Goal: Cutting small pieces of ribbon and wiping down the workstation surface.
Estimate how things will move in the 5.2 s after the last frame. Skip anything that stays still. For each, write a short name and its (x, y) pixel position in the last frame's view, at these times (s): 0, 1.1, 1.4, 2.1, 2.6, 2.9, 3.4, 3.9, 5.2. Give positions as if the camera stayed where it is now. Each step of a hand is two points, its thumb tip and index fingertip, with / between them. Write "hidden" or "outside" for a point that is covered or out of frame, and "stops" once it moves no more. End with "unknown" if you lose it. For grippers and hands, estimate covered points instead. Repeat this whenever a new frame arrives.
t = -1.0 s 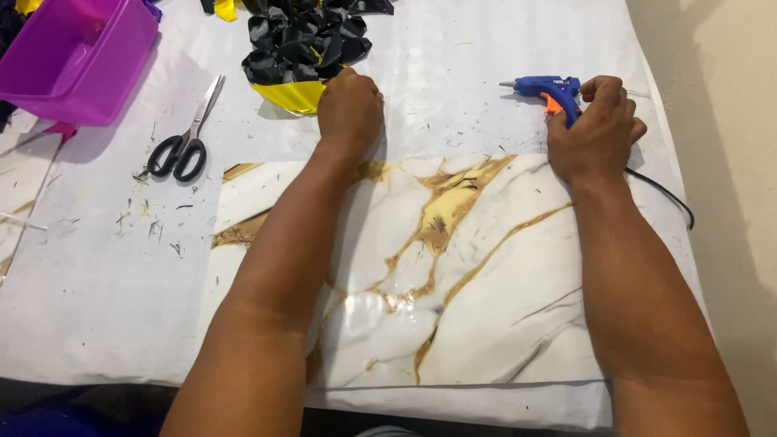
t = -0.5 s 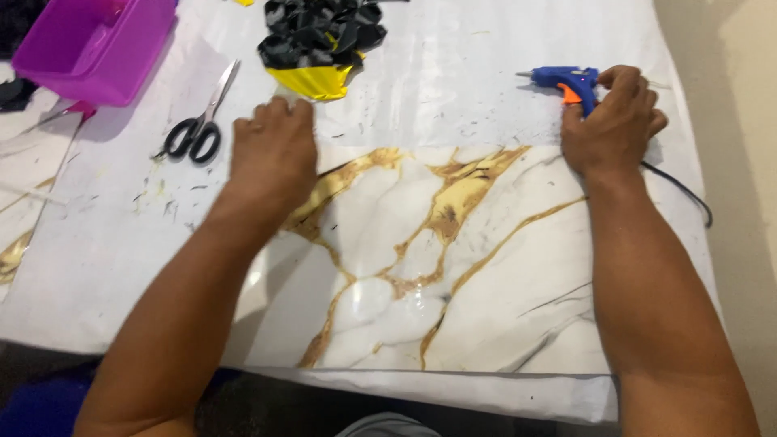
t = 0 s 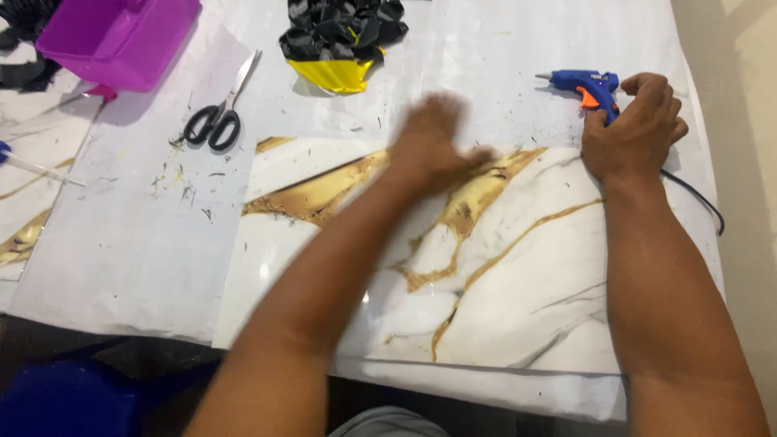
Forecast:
black-handled scissors: (225, 108) (225, 108) (225, 108) (225, 108) (225, 108) (225, 108) (212, 107) (138, 111) (138, 111)
left hand: (495, 153)/(461, 96) (331, 147)/(287, 115) (439, 241)/(418, 179) (348, 207)/(336, 151) (312, 166)/(264, 118) (322, 167)/(280, 116) (314, 164)/(263, 118) (313, 305)/(310, 230) (285, 118)/(266, 79)

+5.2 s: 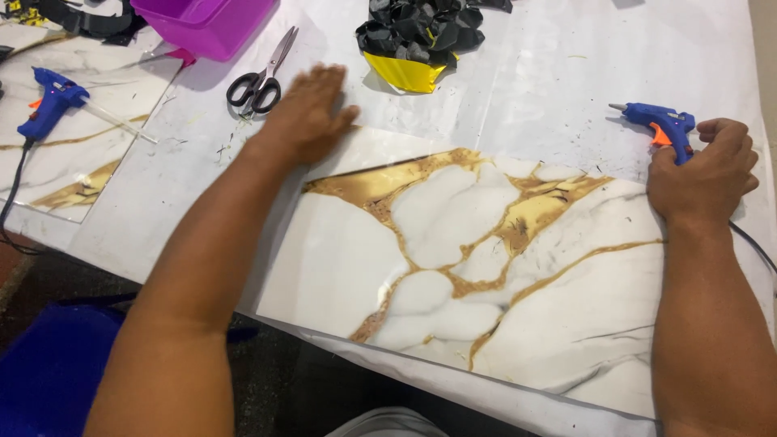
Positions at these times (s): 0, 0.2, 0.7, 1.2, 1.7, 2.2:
black-handled scissors: (265, 76) (265, 76) (265, 76) (261, 71) (218, 86) (218, 86)
left hand: (358, 107)/(344, 66) (371, 120)/(333, 78) (405, 132)/(386, 87) (343, 121)/(303, 91) (162, 141)/(248, 93) (241, 183)/(218, 96)
right hand: (669, 151)/(705, 132) (671, 151)/(707, 133) (674, 151)/(707, 133) (705, 127)/(738, 111) (187, 304)/(144, 225) (297, 74)/(161, 92)

